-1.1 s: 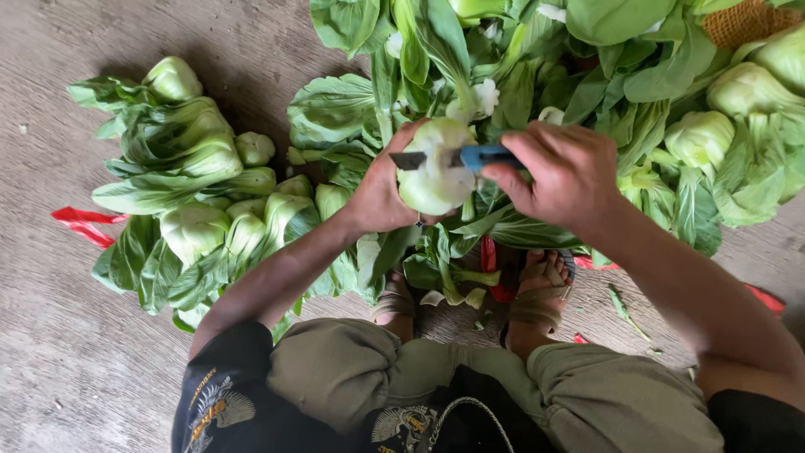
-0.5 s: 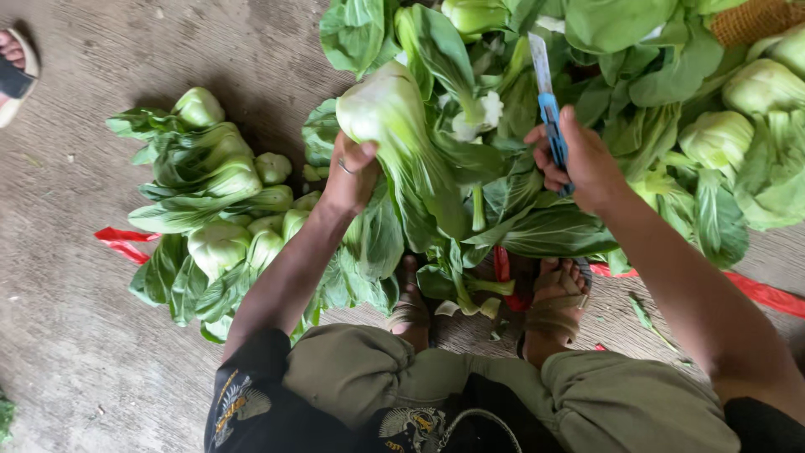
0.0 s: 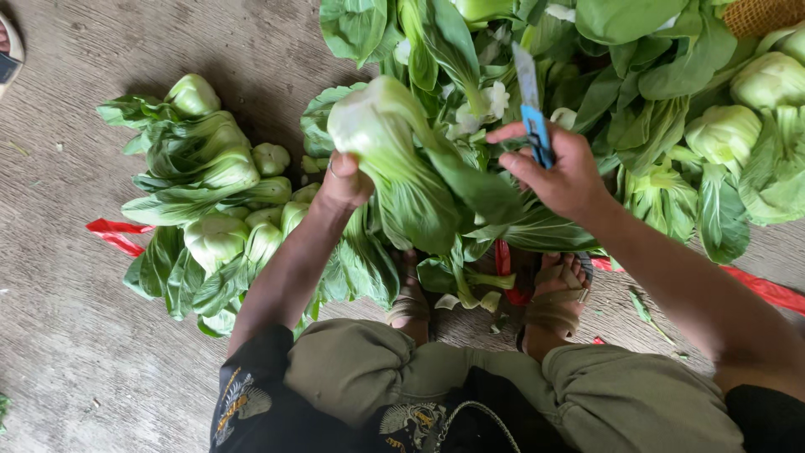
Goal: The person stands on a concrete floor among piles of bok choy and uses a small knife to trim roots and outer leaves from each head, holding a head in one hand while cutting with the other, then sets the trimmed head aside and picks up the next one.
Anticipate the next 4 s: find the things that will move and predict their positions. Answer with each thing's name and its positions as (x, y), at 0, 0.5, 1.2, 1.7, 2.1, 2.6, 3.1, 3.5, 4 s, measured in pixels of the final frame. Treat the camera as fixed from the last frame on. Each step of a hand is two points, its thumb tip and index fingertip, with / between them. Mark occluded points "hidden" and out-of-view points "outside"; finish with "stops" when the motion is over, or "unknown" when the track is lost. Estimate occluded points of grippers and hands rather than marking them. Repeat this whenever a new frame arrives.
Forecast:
blue utility knife: (533, 116) (588, 61) (574, 77) (624, 78) (614, 106) (673, 95) (591, 114) (581, 133) (583, 145)
bok choy head with thick pale base: (396, 151) (498, 135) (492, 158) (375, 145) (282, 135) (181, 125) stops
leafy green bok choy head: (483, 9) (483, 9) (483, 9) (483, 9) (483, 9) (483, 9) (483, 9) outside (393, 74)
left hand: (352, 156)/(384, 98) (422, 111)/(463, 76) (521, 193)/(496, 114) unknown
right hand: (507, 157)/(498, 139) (521, 110)/(524, 84) (553, 141)/(545, 77) (609, 103)/(575, 101) (591, 134)/(572, 134) (642, 130)/(647, 111) (583, 151)/(574, 128) (561, 164)/(557, 150) (602, 144)/(564, 144)

